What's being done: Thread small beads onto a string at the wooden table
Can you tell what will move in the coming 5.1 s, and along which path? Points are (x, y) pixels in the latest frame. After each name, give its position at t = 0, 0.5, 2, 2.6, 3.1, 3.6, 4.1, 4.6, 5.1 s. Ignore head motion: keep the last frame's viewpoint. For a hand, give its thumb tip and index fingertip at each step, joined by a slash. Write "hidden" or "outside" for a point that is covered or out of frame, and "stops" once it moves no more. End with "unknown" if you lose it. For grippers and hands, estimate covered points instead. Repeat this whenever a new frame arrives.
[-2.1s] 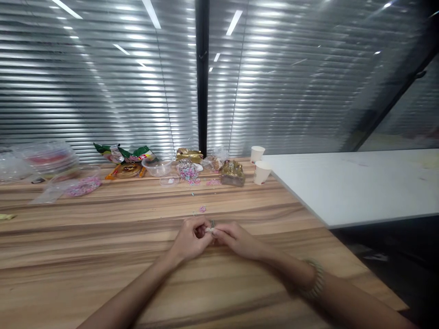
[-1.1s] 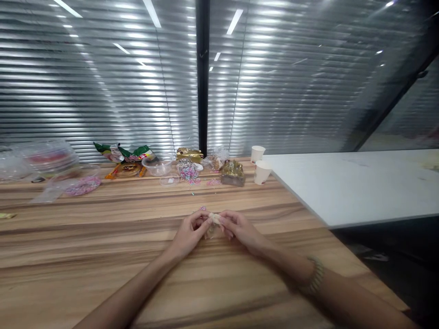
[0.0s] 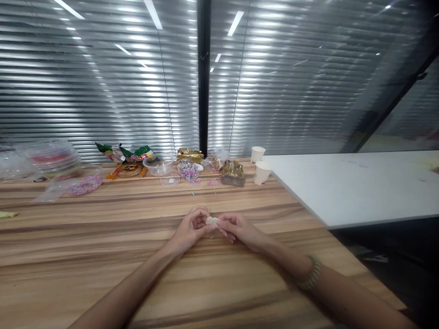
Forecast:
small cream-colored stick-shaped craft piece: (213, 221) (220, 214) (228, 206) (224, 216) (226, 214) (226, 214) (228, 214) (227, 216) (230, 211)
small pink beaded loop: (203, 209) (203, 209) (205, 211) (213, 218) stops
left hand: (217, 227)/(211, 223) (215, 221)/(212, 218) (205, 217)/(208, 215) (215, 221)/(214, 219) (213, 219)/(214, 216) (210, 216)/(210, 213) stops
right hand: (217, 223)/(220, 232) (219, 220)/(216, 215) (225, 207)/(221, 210) (217, 222)/(220, 225) (218, 219)/(223, 222) (218, 219)/(223, 223) (218, 219)/(219, 221) (217, 221)/(224, 225) (222, 213)/(226, 219)

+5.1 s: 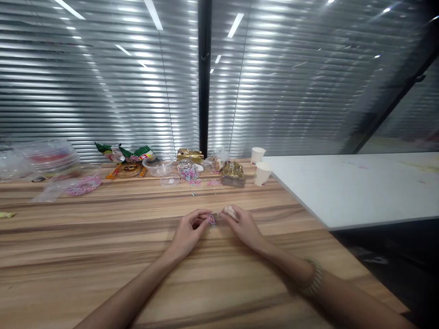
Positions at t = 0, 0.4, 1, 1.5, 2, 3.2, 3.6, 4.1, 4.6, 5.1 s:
small cream-colored stick-shaped craft piece: (230, 212) (225, 219) (232, 212) (224, 215) (215, 218) (215, 218) (221, 212) (214, 221) stops
small pink beaded loop: (213, 219) (215, 223) (221, 225) (210, 221) (208, 219) (215, 223) (222, 222) (213, 227) (210, 226) hidden
left hand: (212, 220)/(212, 213) (214, 224)/(216, 215) (220, 225)/(222, 228) (212, 219)/(214, 218) (212, 222)/(214, 211) (215, 222)/(215, 232) (219, 233)/(226, 235) (213, 220)/(212, 230) (214, 218)/(211, 225) (211, 219)/(211, 225)
right hand: (222, 214)/(226, 220) (217, 223)/(222, 230) (224, 214)/(227, 220) (218, 223)/(218, 222) (219, 222)/(222, 243) (220, 220)/(219, 231) (223, 212)/(223, 223) (220, 222)/(217, 234) (220, 227)/(220, 235) (220, 226)/(219, 231)

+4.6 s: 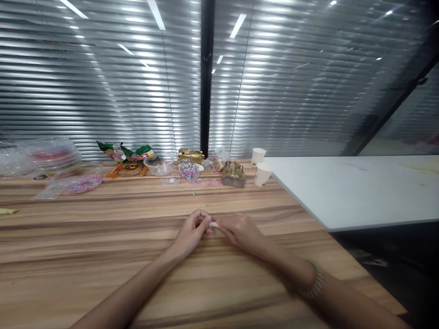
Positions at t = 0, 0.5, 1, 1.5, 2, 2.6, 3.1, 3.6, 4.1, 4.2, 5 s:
left hand: (214, 217)/(211, 224) (211, 219)/(211, 224) (215, 222)/(207, 209) (216, 225)/(212, 213) (212, 219)/(210, 216) stops
right hand: (220, 227)/(219, 234) (220, 226)/(219, 230) (220, 224)/(215, 227) (218, 228)/(212, 231) (218, 223)/(214, 217) stops

